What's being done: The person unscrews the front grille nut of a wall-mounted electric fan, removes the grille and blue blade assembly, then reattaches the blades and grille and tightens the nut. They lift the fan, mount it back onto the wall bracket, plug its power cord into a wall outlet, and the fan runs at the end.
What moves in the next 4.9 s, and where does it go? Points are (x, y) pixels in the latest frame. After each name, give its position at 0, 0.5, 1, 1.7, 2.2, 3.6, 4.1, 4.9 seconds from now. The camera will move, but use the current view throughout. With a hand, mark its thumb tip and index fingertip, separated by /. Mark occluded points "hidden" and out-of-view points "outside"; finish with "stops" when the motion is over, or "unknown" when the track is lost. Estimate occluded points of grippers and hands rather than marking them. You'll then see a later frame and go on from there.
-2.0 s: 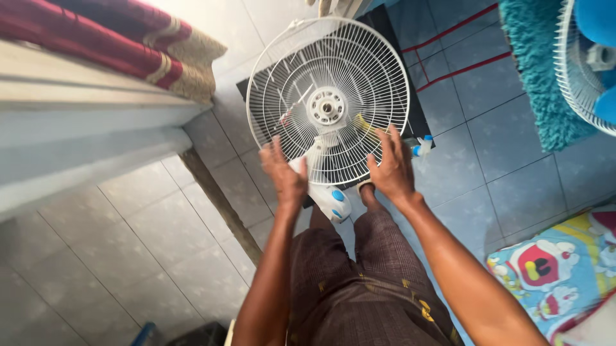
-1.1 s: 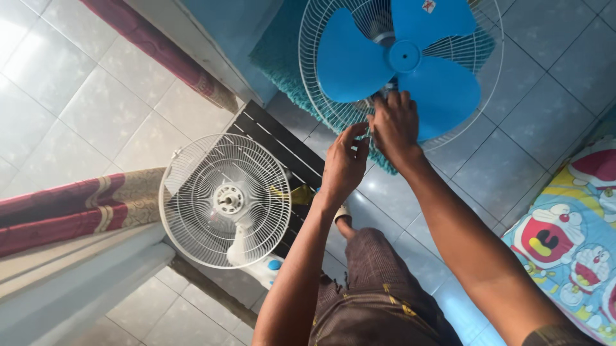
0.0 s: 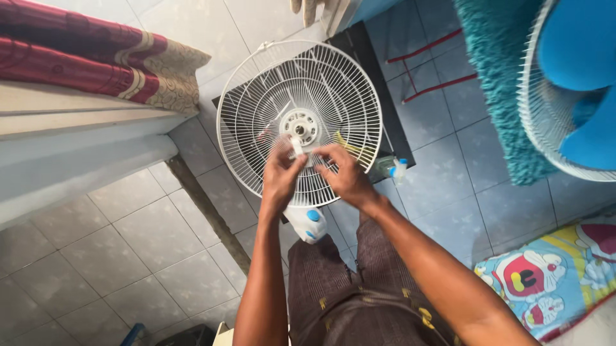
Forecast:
white plastic grille nut: (297, 146) (304, 125) (303, 125) (300, 125) (303, 124) (310, 125) stops
left hand: (305, 155)/(295, 134) (311, 135)/(300, 107) (304, 137)/(302, 108) (300, 140)/(298, 105) (245, 157)/(208, 155) (251, 169)/(235, 155) stops
right hand: (318, 167)/(318, 153) (314, 136)/(315, 113) (311, 139)/(307, 110) (307, 135)/(304, 114) (306, 140)/(307, 109) (306, 143)/(315, 112) (308, 138)/(301, 114) (298, 138)/(323, 121)

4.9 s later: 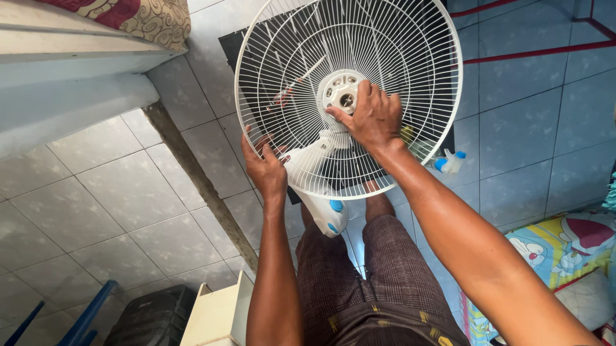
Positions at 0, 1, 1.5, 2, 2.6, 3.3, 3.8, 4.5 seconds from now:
right hand: (327, 113)/(361, 95) (330, 113)/(360, 87) (330, 120)/(352, 79) (334, 118)/(353, 83) (346, 116)/(343, 84) (334, 117)/(356, 86) (332, 116)/(358, 89) (336, 118)/(363, 89)

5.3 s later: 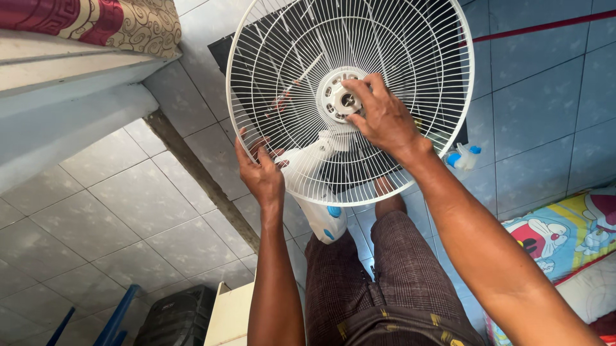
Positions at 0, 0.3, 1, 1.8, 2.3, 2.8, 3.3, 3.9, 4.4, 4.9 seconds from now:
left hand: (262, 148)/(243, 127) (262, 148)/(243, 127) (262, 147)/(243, 127) (261, 148)/(242, 127) (260, 145)/(241, 123) (257, 143)/(240, 122) (257, 143)/(241, 122) (256, 141)/(240, 119) (254, 137)/(241, 114) (254, 134)/(240, 109)
right hand: (347, 120)/(348, 86) (344, 119)/(346, 80) (349, 113)/(349, 82) (340, 119)/(357, 81) (335, 114)/(359, 84) (354, 113)/(338, 84) (338, 116)/(362, 88) (338, 121)/(367, 71) (336, 115)/(348, 84) (346, 105)/(347, 87)

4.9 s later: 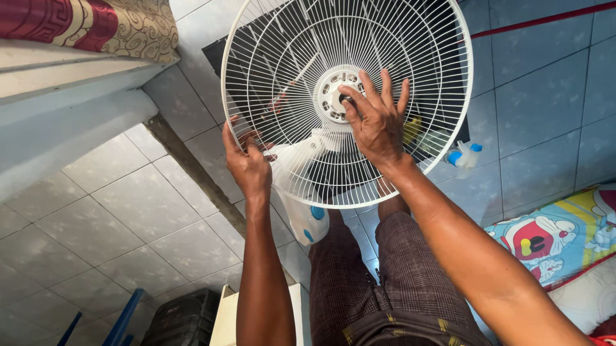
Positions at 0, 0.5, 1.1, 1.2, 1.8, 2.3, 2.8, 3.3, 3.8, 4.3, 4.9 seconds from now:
left hand: (248, 139)/(233, 115) (240, 145)/(231, 122) (307, 174)/(294, 142) (307, 177)/(295, 144) (307, 175)/(294, 143) (304, 175)/(293, 142) (303, 176)/(293, 142) (305, 177)/(293, 144) (280, 202)/(261, 173) (299, 191)/(278, 174) (296, 190)/(276, 171)
right hand: (341, 108)/(342, 89) (372, 123)/(393, 84) (447, 119)/(459, 96) (447, 120)/(459, 97) (450, 110)/(461, 84) (444, 109)/(480, 78) (344, 119)/(337, 81) (338, 121)/(345, 86) (336, 117)/(342, 82) (333, 120)/(345, 86) (333, 118)/(349, 85)

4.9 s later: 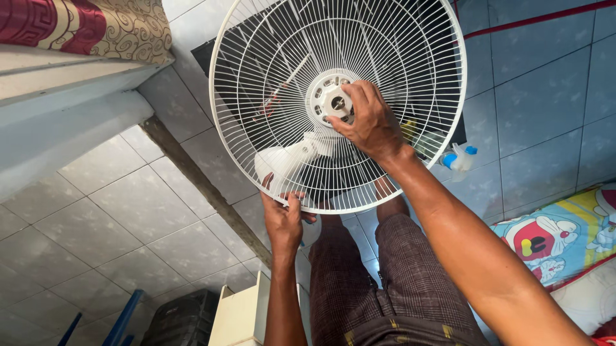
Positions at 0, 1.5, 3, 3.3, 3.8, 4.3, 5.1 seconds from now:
left hand: (292, 194)/(271, 174) (289, 191)/(269, 169) (288, 189)/(266, 168) (287, 187)/(262, 164) (289, 179)/(235, 163) outside outside
right hand: (329, 120)/(344, 86) (327, 112)/(359, 95) (324, 113)/(349, 77) (378, 146)/(392, 113) (389, 197)/(393, 169) outside outside

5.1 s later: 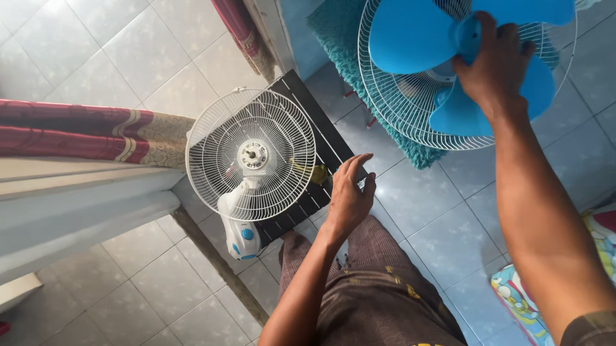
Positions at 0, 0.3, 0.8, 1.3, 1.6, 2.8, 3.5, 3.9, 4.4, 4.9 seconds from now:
white fan body with rear wire grille: (251, 164) (251, 164) (251, 164) (251, 164) (251, 164) (254, 164) (262, 160) (258, 159) (242, 164) (234, 181)
white plastic grille nut: (252, 155) (252, 155) (252, 155) (252, 155) (252, 155) (255, 157) (266, 152) (263, 153) (251, 159) hidden
blue three-blade fan propeller: (468, 37) (428, 65) (274, 177) (273, 183) (278, 172) (278, 173) (287, 173) (305, 178) (306, 181) (300, 178)
left hand: (373, 177)/(370, 155) (340, 176)/(336, 154) (236, 209)/(226, 179) (244, 220)/(235, 196) (212, 215)/(213, 206) (249, 172)/(260, 163) (264, 186)/(275, 183) (263, 184)/(271, 180) (246, 194)/(247, 188) (234, 212)/(232, 201)
right hand: (452, 60)/(479, 12) (407, 105)/(447, 42) (287, 189)/(267, 185) (284, 189)/(266, 185) (281, 174)/(273, 173) (263, 179)/(272, 169) (274, 179)/(281, 171) (297, 187)/(302, 177) (300, 196)/(304, 189) (289, 198)/(299, 187)

